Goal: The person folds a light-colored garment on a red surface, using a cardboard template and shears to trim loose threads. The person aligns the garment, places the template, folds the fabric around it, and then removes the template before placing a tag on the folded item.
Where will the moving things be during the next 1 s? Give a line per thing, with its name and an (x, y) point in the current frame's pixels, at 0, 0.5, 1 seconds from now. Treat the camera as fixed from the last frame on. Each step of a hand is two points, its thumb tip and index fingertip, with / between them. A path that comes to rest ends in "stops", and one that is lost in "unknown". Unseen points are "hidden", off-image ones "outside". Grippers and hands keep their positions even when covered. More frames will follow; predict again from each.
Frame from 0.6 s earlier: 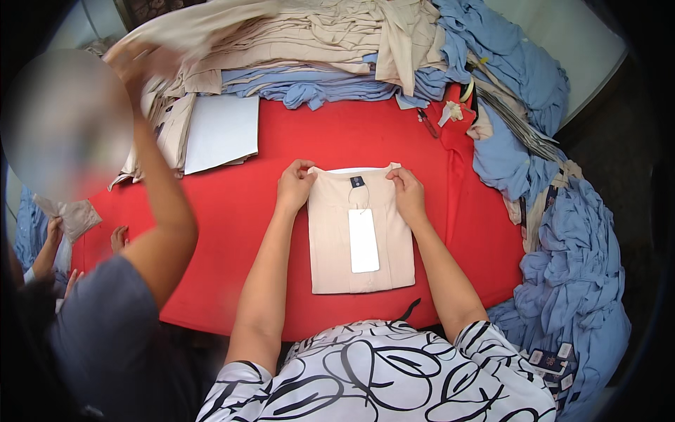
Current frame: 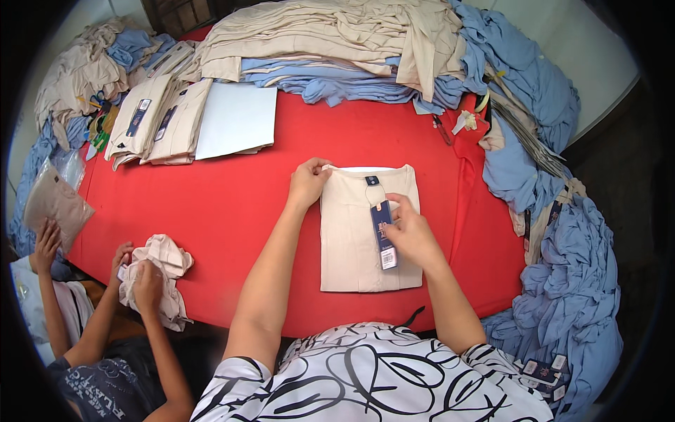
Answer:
navy hang tag with white back: (384, 234) (372, 240) (367, 244)
right hand: (381, 227)/(388, 198) (381, 225)/(380, 205) (398, 172)/(399, 170)

